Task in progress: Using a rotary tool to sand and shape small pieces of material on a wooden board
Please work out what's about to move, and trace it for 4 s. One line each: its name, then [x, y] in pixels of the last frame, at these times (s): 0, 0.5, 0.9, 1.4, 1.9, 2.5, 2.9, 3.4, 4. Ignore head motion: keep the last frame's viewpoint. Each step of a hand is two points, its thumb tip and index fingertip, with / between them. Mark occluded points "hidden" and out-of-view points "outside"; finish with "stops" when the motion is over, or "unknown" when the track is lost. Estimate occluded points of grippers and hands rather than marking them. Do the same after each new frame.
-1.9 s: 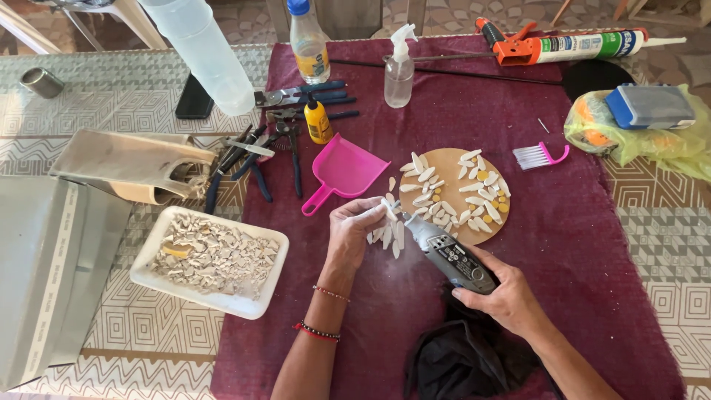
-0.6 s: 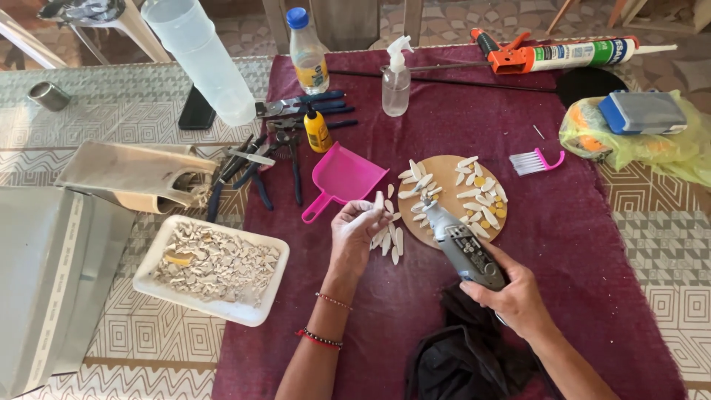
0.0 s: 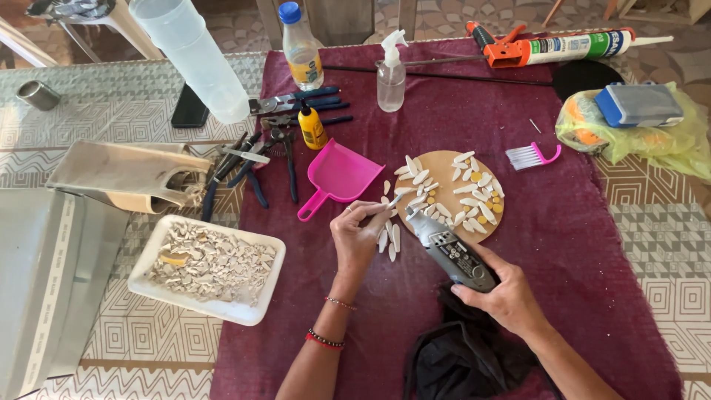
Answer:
right hand: [455, 290]/[458, 234] [455, 290]/[459, 236] [456, 289]/[459, 237] [455, 288]/[459, 236] [460, 284]/[466, 236] [455, 290]/[458, 241] [454, 292]/[458, 247] stops

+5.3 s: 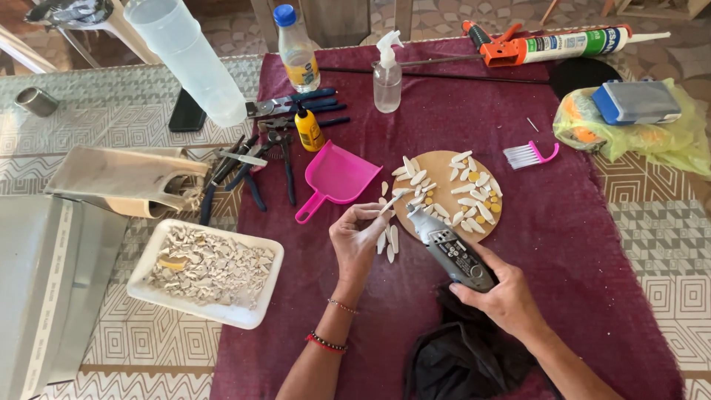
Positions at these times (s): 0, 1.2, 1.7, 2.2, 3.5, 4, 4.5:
small white petal-shaped piece: [389, 206] [389, 206] [390, 205] [386, 206] [372, 204] [373, 205] [377, 208]
left hand: [390, 213]/[382, 217] [390, 213]/[384, 218] [389, 213]/[383, 218] [387, 215]/[377, 217] [371, 207]/[360, 206] [375, 207]/[365, 206] [378, 209]/[368, 207]
right hand: [454, 289]/[458, 233] [451, 292]/[456, 247] [452, 289]/[457, 234] [456, 284]/[463, 237] [453, 292]/[454, 249] stops

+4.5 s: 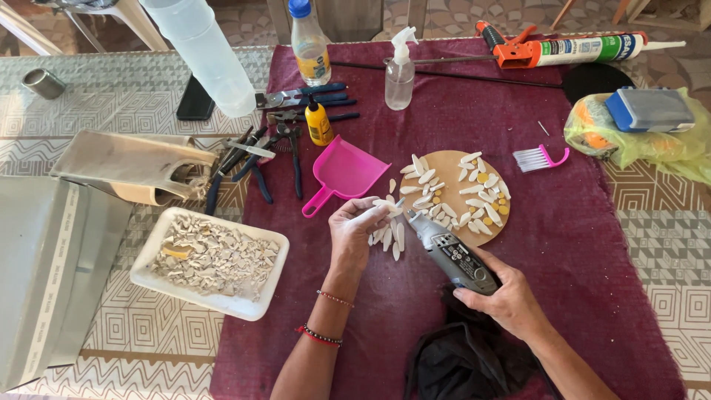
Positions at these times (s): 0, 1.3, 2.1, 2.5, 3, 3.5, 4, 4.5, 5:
small white petal-shaped piece: [386, 206] [391, 211] [396, 219] [395, 218] [390, 214] [387, 212] [380, 206] [379, 202] [386, 204]
left hand: [386, 206]/[376, 204] [395, 213]/[367, 183] [395, 220]/[369, 184] [393, 219]/[370, 187] [392, 220]/[370, 189] [388, 215]/[364, 189] [380, 206]/[354, 184] [377, 204]/[368, 204] [382, 206]/[376, 209]

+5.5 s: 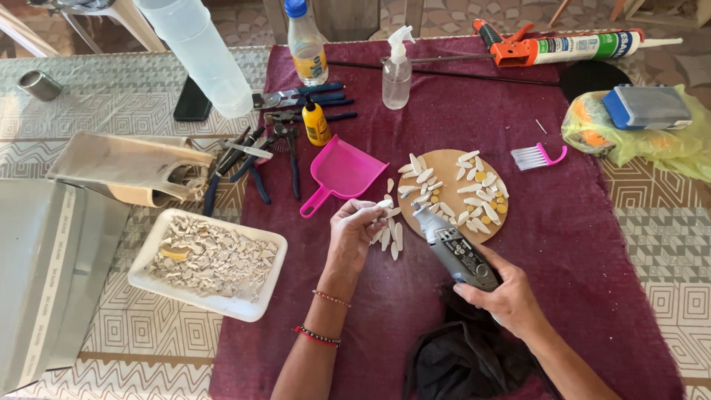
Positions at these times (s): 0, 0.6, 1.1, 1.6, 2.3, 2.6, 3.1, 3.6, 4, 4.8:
gray and black rotary tool: [457, 250] [459, 252] [454, 255] [453, 256] [456, 252] [456, 254] [455, 253] [466, 243] [468, 242] [492, 237]
small white petal-shaped piece: [383, 204] [393, 209] [392, 213] [392, 212] [393, 211] [392, 212] [393, 211] [387, 195] [384, 194] [366, 204]
left hand: [380, 210]/[371, 213] [387, 214]/[385, 216] [384, 214]/[377, 218] [383, 215]/[380, 216] [383, 217]/[380, 217] [383, 217]/[384, 216] [382, 216]/[377, 217] [391, 208]/[384, 190] [394, 210]/[388, 192] [370, 216]/[362, 194]
right hand: [459, 289]/[463, 242] [459, 290]/[464, 236] [456, 293]/[460, 242] [456, 293]/[460, 247] [459, 290]/[462, 235] [459, 291]/[463, 247] [459, 292]/[462, 246] [465, 286]/[468, 246] [466, 280]/[467, 269] [479, 291]/[496, 256]

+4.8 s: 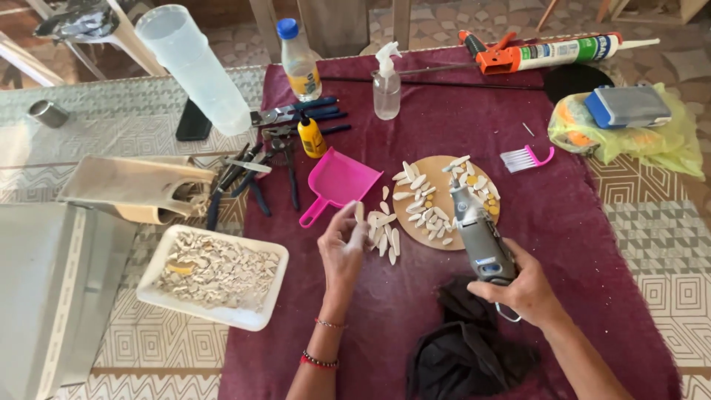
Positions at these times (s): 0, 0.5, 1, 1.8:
gray and black rotary tool: [482, 237] [495, 275] [484, 276] [487, 282]
small white petal-shaped piece: [359, 211] [364, 237] stops
black cloth: [469, 344] [469, 344] [469, 344] [461, 328]
left hand: [364, 222]/[356, 202] [359, 242]/[359, 236] [362, 248]/[358, 235] [448, 359]/[453, 322]
right hand: [473, 289]/[487, 255] [509, 312]/[502, 260] [499, 315]/[491, 260] [474, 318]/[471, 337]

